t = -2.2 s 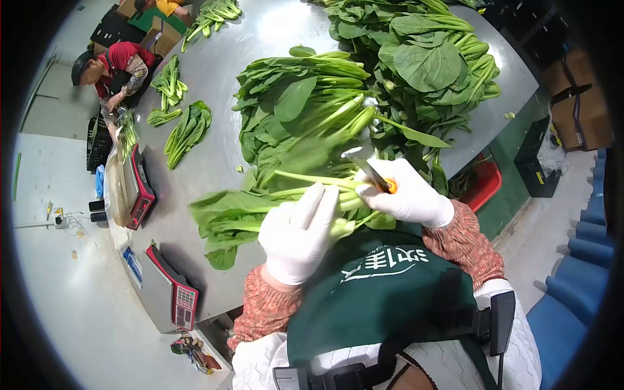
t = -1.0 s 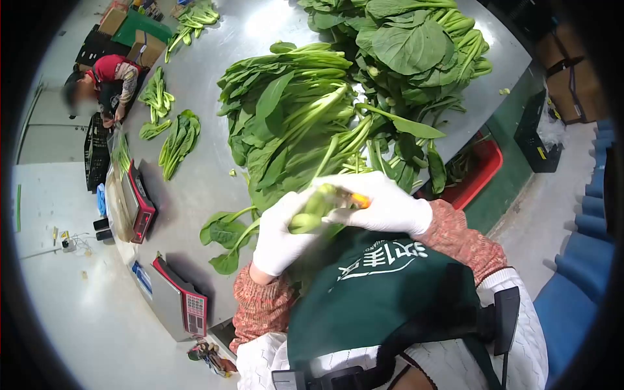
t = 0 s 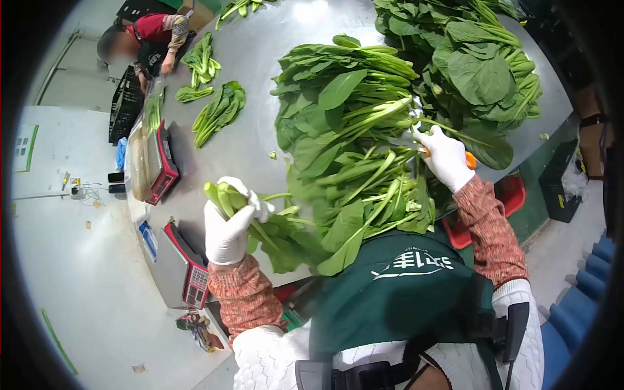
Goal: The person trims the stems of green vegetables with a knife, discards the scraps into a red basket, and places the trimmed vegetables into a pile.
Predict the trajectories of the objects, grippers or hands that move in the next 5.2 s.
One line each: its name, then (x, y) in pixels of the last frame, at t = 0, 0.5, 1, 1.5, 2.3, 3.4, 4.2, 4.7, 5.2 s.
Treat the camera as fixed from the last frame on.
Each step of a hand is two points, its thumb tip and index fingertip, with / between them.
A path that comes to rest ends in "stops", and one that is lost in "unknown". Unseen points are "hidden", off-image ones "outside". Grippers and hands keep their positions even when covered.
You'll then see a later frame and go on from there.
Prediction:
orange-handled knife: (441, 154) (440, 141) (427, 178) (427, 173) (432, 112) (425, 181) (423, 151) (381, 69) (484, 331)
bunch of leafy greens: (258, 224) (351, 206) (370, 208) (363, 213) (303, 176) (245, 186) (218, 109) (215, 103) (215, 103)
left hand: (252, 209)/(245, 191) (344, 195)/(349, 174) (367, 195)/(372, 171) (361, 197)/(365, 176) (311, 175)/(302, 152) (142, 192)/(140, 171) (191, 133)/(201, 134) (200, 142)/(210, 148) (221, 188)/(230, 185)
right hand: (424, 152)/(418, 138) (430, 147)/(427, 135) (412, 177)/(407, 157) (413, 170)/(410, 163) (408, 128)/(403, 115) (413, 182)/(411, 184) (405, 150)/(398, 151) (432, 22)/(422, 57) unknown

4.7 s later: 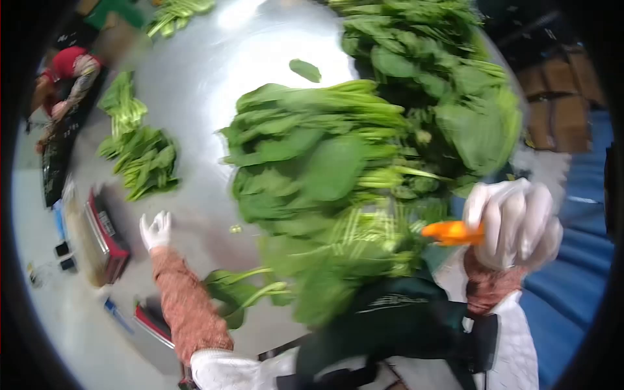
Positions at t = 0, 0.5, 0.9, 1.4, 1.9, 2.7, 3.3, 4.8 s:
orange-handled knife: (458, 232) (500, 382) hidden hidden hidden hidden (525, 314) hidden
left hand: (142, 215)/(155, 216) (186, 272)/(192, 262) (192, 279)/(196, 266) (196, 288)/(199, 275) (197, 284)/(199, 270) (199, 283)/(201, 271) (215, 286)/(215, 274) (246, 287)/(246, 273)

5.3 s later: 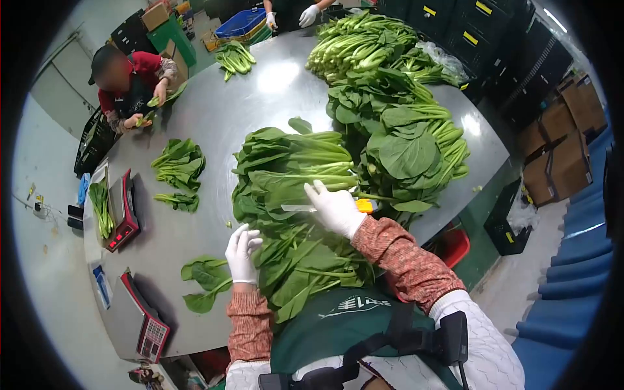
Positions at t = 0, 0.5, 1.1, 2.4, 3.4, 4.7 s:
orange-handled knife: (346, 206) (369, 185) (362, 207) (479, 117) (429, 171) (373, 188)
bunch of leafy greens: (297, 185) (303, 189) (306, 190) hidden (297, 269) (284, 269)
left hand: (242, 232)/(246, 225) (243, 234)/(245, 227) (266, 235)/(262, 223) (288, 260)/(291, 243) (306, 256)/(308, 255) (294, 258)/(282, 258)
right hand: (318, 208)/(311, 185) (360, 185)/(361, 173) (349, 206)/(355, 197) (471, 105)/(461, 110) (425, 119)/(417, 127) (366, 185)/(364, 176)

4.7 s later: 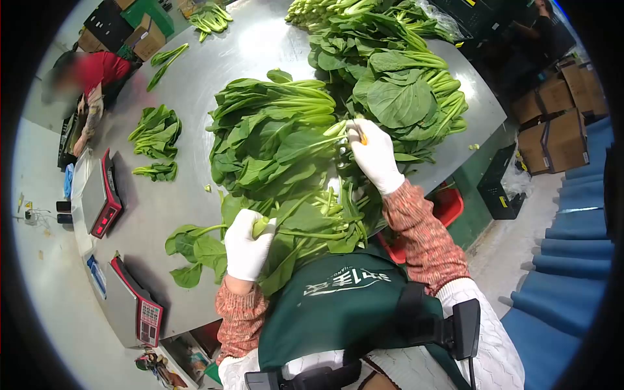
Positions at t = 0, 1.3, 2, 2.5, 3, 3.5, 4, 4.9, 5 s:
orange-handled knife: (362, 137) (328, 193) (338, 206) (352, 139) (341, 176) (343, 185) (323, 191) (334, 113) (339, 108)
bunch of leafy greens: (263, 234) (247, 223) (226, 210) (219, 209) (279, 207) (281, 223) (286, 218) (189, 220) (194, 216)
left hand: (273, 221)/(260, 222) (288, 200)/(290, 180) (246, 201)/(250, 185) (165, 178)/(177, 168) (292, 198)/(288, 182) (293, 210)/(292, 200) (288, 211)/(291, 197) (200, 209)/(193, 203) (205, 205)/(199, 199)
right hand: (353, 134)/(351, 125) (325, 194)/(318, 179) (328, 210)/(326, 201) (330, 132)/(333, 137) (313, 175)/(313, 166) (328, 189)/(316, 169) (311, 203)/(305, 191) (327, 114)/(327, 105) (330, 110)/(331, 101)

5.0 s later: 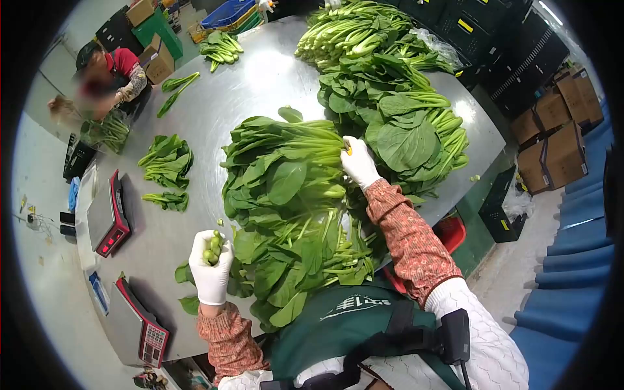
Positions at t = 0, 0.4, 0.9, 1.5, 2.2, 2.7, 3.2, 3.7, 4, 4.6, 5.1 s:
orange-handled knife: (349, 150) (359, 178) (345, 215) (347, 232) (346, 246) (347, 143) (360, 159) (337, 240) (351, 226) (344, 233) (367, 214)
bunch of leafy greens: (215, 253) (222, 252) (247, 239) (279, 264) (275, 259) (217, 252) (227, 223) (277, 249) (279, 251) (278, 263) (178, 217)
left hand: (226, 243)/(220, 238) (233, 243)/(230, 238) (282, 242)/(286, 219) (304, 257)/(303, 242) (291, 256)/(295, 243) (208, 236)/(197, 226) (260, 221)/(260, 199) (296, 246)/(295, 228) (295, 251)/(292, 234) (297, 266)/(294, 241) (128, 216)/(134, 206)
right hand: (341, 152)/(341, 143) (336, 164)/(339, 166) (315, 227)/(315, 212) (336, 234)/(326, 223) (328, 256)/(331, 246) (342, 147)/(344, 139) (334, 161)/(340, 167) (336, 235)/(329, 217) (342, 226)/(334, 216) (314, 242)/(303, 232) (361, 214)/(355, 201)

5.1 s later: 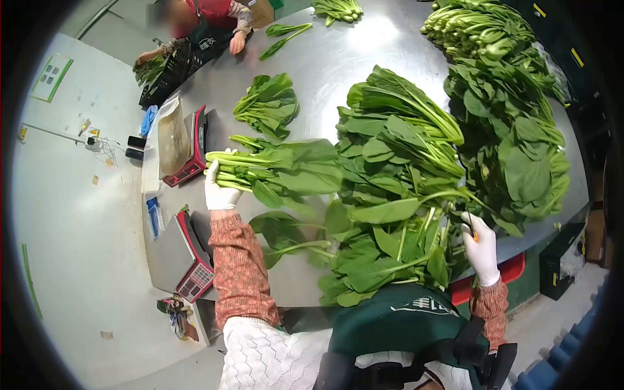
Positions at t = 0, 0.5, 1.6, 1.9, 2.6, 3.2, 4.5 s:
orange-handled knife: (473, 231) (477, 195) (473, 242) (460, 259) (446, 275) (470, 180) (436, 249)
bunch of leafy greens: (273, 171) (263, 142) hidden hidden hidden hidden hidden
thick-stemmed leafy greens: hidden hidden (370, 226) (418, 253) (406, 282) (359, 226) (392, 250)
left hand: (214, 160)/(223, 149) (223, 123)/(233, 132) (417, 224)/(442, 202) (424, 253)/(436, 233) (410, 288)/(425, 256) (366, 219)/(371, 207) (404, 251)/(409, 236)
right hand: (467, 229)/(467, 214) (466, 189)/(465, 178) (465, 216)/(449, 230) (454, 253)/(459, 237) (426, 288)/(419, 263) (463, 183)/(467, 168) (434, 242)/(430, 217)

